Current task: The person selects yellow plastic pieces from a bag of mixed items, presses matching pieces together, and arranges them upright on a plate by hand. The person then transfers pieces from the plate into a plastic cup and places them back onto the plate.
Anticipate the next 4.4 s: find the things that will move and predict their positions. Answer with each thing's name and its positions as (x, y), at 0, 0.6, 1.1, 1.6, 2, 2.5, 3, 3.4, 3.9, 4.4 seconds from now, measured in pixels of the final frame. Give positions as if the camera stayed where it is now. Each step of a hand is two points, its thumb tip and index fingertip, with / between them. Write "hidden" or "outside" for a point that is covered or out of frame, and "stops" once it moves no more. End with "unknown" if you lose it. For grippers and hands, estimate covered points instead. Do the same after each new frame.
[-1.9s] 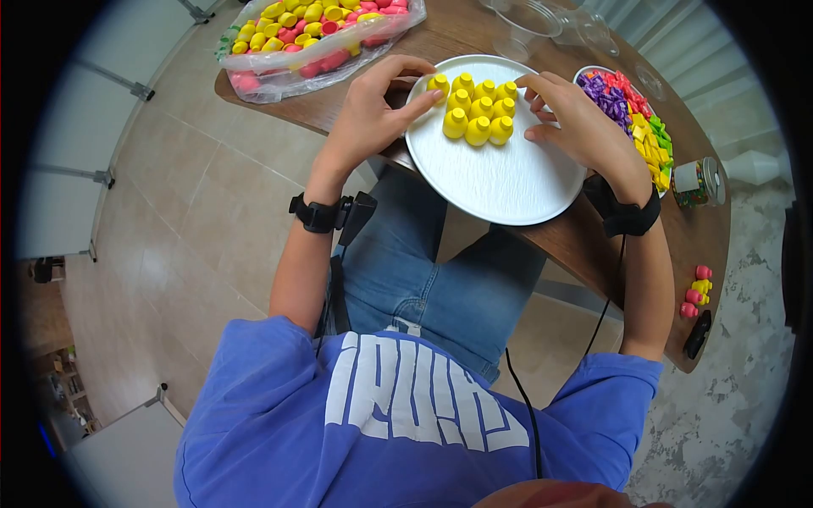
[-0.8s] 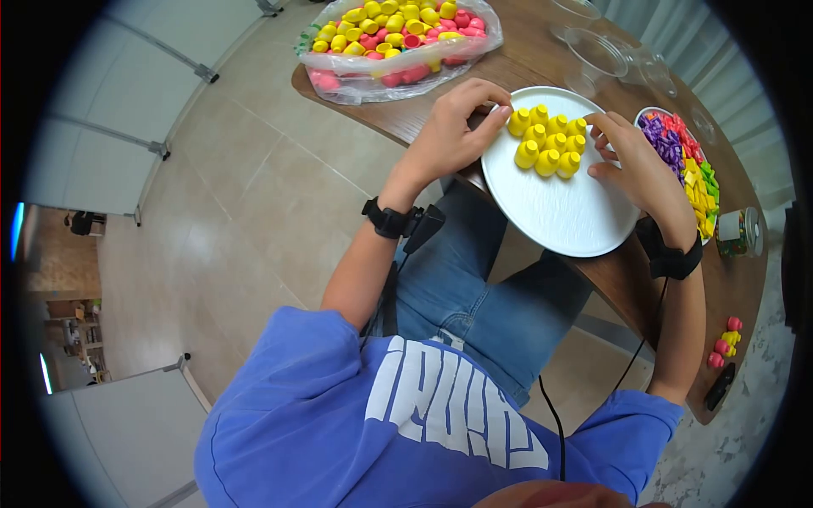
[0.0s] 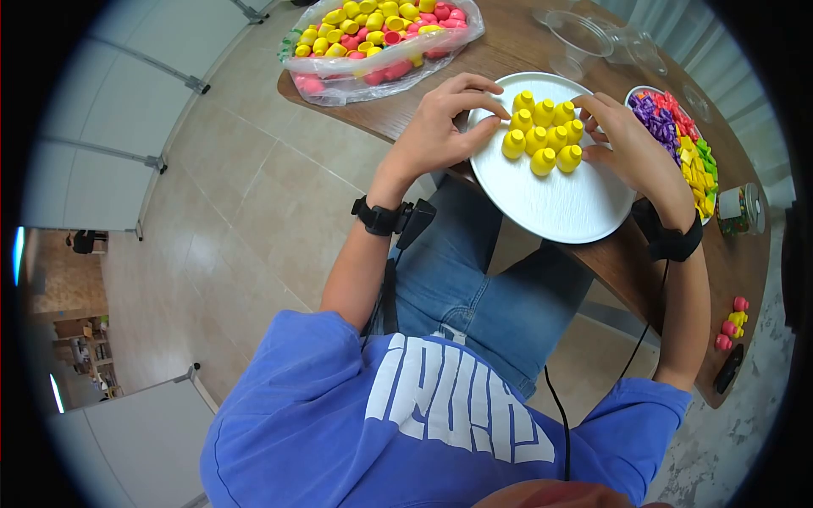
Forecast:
yellow plastic piece: (521, 122) (538, 122) stops
yellow plastic piece: (513, 144) (513, 144) (516, 130) (519, 126) (519, 121) stops
yellow plastic piece: hidden hidden hidden hidden hidden hidden hidden (422, 36) (510, 138) (517, 140)
left hand: (492, 124)/(504, 115) (495, 147)/(504, 120) (503, 140)/(510, 98) (506, 132)/(509, 104) (504, 128)/(504, 105) (427, 58)/(422, 48) (378, 18)/(364, 10) (433, 52)/(422, 31) (508, 152)/(510, 120) (420, 42)/(411, 30)

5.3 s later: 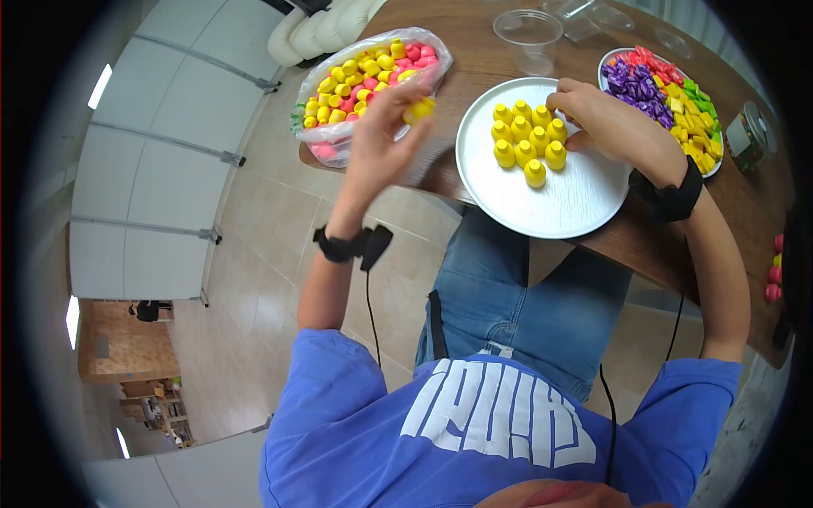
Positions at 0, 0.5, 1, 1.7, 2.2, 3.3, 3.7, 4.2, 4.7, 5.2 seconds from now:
yellow plastic piece: (419, 110) (494, 176) (509, 166) (514, 163) (519, 167) stops
yellow plastic piece: hidden hidden hidden hidden hidden hidden (350, 91) (490, 166) (505, 164) (505, 164)
left hand: (428, 114)/(420, 88) (501, 188)/(490, 163) (525, 198)/(503, 180) (532, 181)/(502, 169) (526, 181)/(497, 168) (365, 108)/(366, 99) (363, 90)/(351, 85) (504, 180)/(486, 156) (493, 177)/(478, 150) (504, 183)/(482, 155)
right hand: (576, 140)/(554, 109) (576, 142)/(553, 110) (575, 142)/(553, 109) (577, 140)/(551, 108) (579, 139)/(555, 109) (576, 140)/(557, 111) (577, 139)/(555, 110) (579, 139)/(554, 108) (581, 139)/(554, 106) (589, 181)/(556, 103)

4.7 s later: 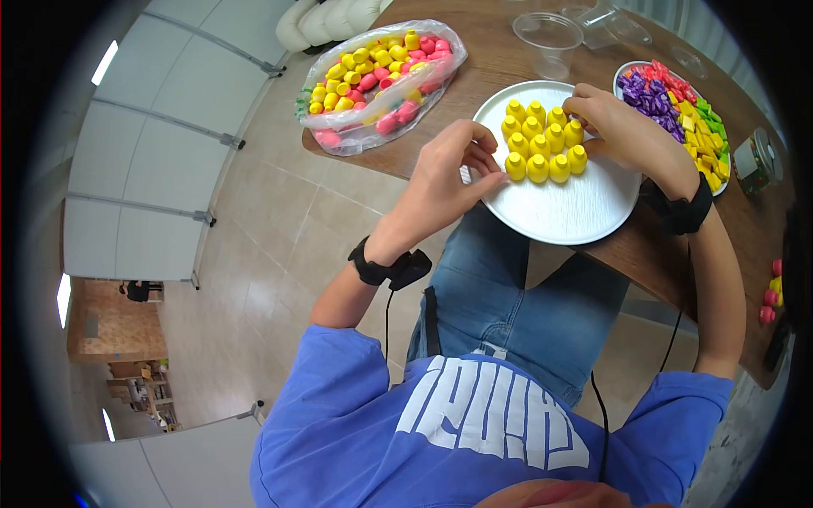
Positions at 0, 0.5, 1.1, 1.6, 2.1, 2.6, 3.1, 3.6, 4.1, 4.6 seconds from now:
left hand: (503, 177)/(491, 148) (514, 184)/(494, 154) (521, 181)/(499, 160) (518, 180)/(497, 161) (498, 158)/(492, 118) (488, 148)/(485, 114) (500, 166)/(500, 133) (384, 79)/(379, 70) (361, 80)/(357, 71) (480, 137)/(477, 113)
right hand: (593, 146)/(569, 111) (598, 189)/(571, 109) (576, 169)/(568, 113) (586, 175)/(566, 106) (593, 169)/(578, 112) (594, 167)/(576, 110) (591, 165)/(572, 111) (598, 164)/(583, 109) (598, 168)/(583, 112) (596, 167)/(590, 122)

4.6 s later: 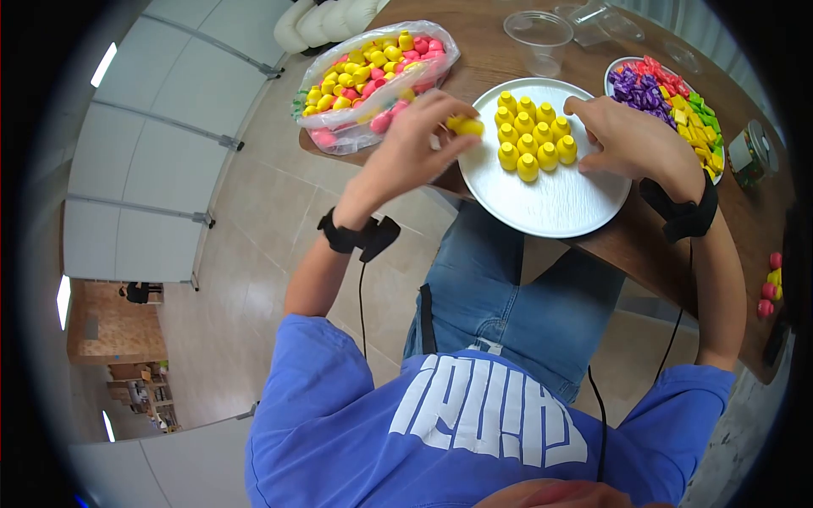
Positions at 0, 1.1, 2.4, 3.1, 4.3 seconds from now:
yellow plastic piece: (465, 127) (498, 152) stops
yellow plastic piece: hidden hidden (334, 81) (447, 94) (495, 117)
left hand: (470, 133)/(467, 110) (377, 76)/(366, 67) (336, 78)/(335, 64) (443, 101)/(441, 80) (355, 76)/(355, 63)

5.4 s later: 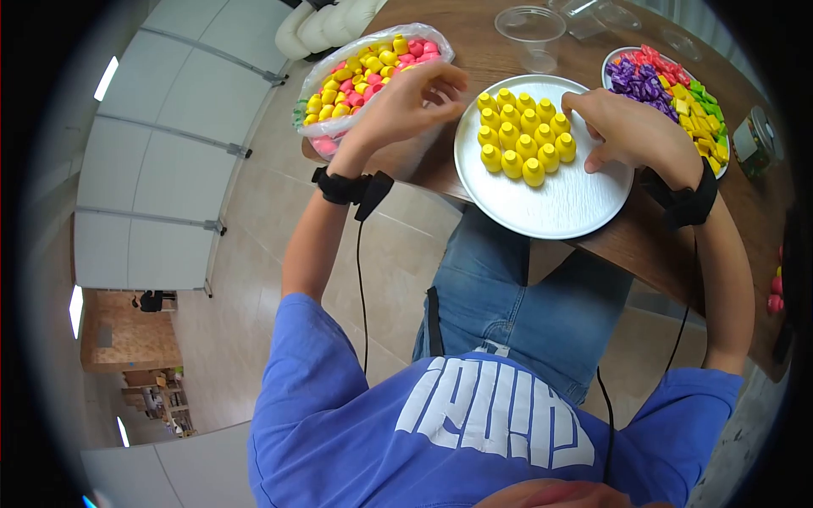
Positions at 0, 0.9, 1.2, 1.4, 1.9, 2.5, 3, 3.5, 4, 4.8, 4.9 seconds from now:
yellow plastic piece: (526, 104) (526, 104) (526, 104) (526, 104) (526, 104) (542, 92) (546, 89) (543, 94) (543, 100) hidden hidden
yellow plastic piece: (526, 146) (526, 146) (526, 146) (526, 146) (526, 146) (526, 146) (526, 146) (526, 146) (533, 156) (526, 165) (524, 167)
yellow plastic piece: (509, 116) (509, 116) (509, 116) (509, 116) (509, 116) (528, 103) (532, 100) (528, 103) (532, 112) hidden hidden
yellow plastic piece: (508, 135) (508, 135) (508, 135) (508, 135) (508, 135) (508, 135) (508, 135) (508, 135) (513, 142) (508, 150) (509, 151)
yellow plastic piece: (533, 171) (533, 171) (533, 171) (533, 171) (533, 171) (533, 171) (533, 171) (533, 171) (536, 178) (538, 186) (539, 188)
yellow plastic piece: (512, 164) (512, 164) (512, 164) (512, 164) (512, 164) (512, 164) (512, 164) (512, 164) (513, 165) (512, 182) (513, 186)
yellow plastic piece: (490, 119) (490, 119) (490, 119) (490, 119) (490, 119) (514, 114) (516, 110) (513, 115) (526, 128) stops
yellow plastic piece: (485, 103) (485, 103) (485, 103) (485, 103) (485, 103) (485, 103) (486, 105) (499, 102) (511, 114) hidden hidden
yellow plastic piece: hidden hidden (344, 71) (387, 60) (477, 119) (494, 122) (499, 123) (499, 123) (501, 129) hidden hidden
left hand: (457, 104)/(463, 82) (349, 79)/(346, 67) (351, 78)/(347, 64) (387, 70)/(382, 54) (470, 129)/(467, 110) (477, 134)/(483, 114) (465, 112)/(474, 100) (475, 116)/(494, 91) (487, 120)/(504, 103) (500, 120)/(502, 109) (503, 121)/(506, 110)
right hand: (598, 165)/(573, 112) (597, 165)/(573, 111) (598, 165)/(572, 111) (596, 163)/(573, 110) (597, 164)/(573, 109) (597, 165)/(572, 106) (599, 164)/(575, 101) (596, 159)/(542, 74) (598, 160)/(548, 83) (568, 187)/(513, 81) (567, 184)/(513, 83)

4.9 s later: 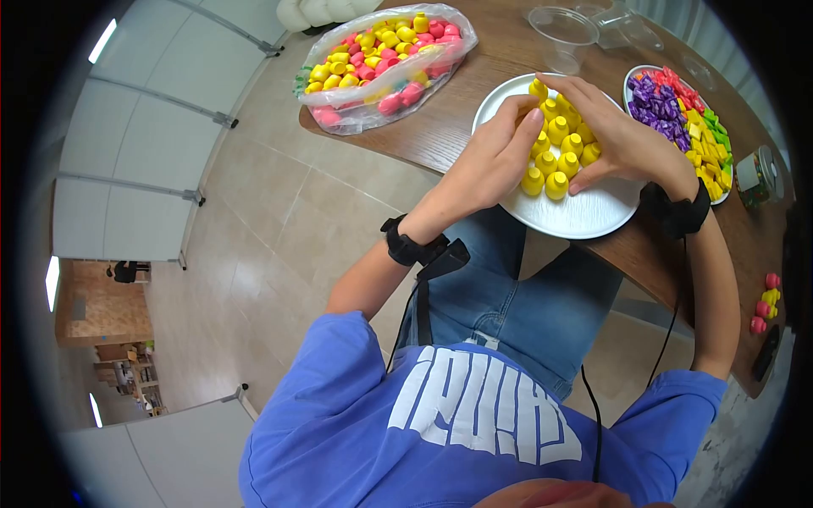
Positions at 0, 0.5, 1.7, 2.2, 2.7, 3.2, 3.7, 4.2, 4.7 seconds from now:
yellow plastic piece: (589, 154) (589, 150) (609, 147) stops
yellow plastic piece: (532, 180) (537, 197) (548, 200) stops
yellow plastic piece: hidden hidden hidden hidden (439, 84) (523, 137) stops
yellow plastic piece: hidden hidden hidden hidden hidden hidden hidden (414, 72) (503, 151)
left hand: (537, 114)/(535, 104) (539, 113)/(532, 93) (503, 192)/(498, 142) (335, 69)/(334, 58) (444, 93)/(443, 65) (517, 153)/(523, 121) (338, 58)/(329, 54) (423, 80)/(424, 59) (506, 162)/(507, 131)
right hand: (581, 186)/(545, 79) (572, 170)/(545, 82) (582, 140)/(555, 68) (540, 194)/(526, 178) (498, 324)/(493, 319) (519, 310)/(522, 310) (518, 307)/(521, 306) (524, 305)/(517, 301) (525, 301)/(519, 297)

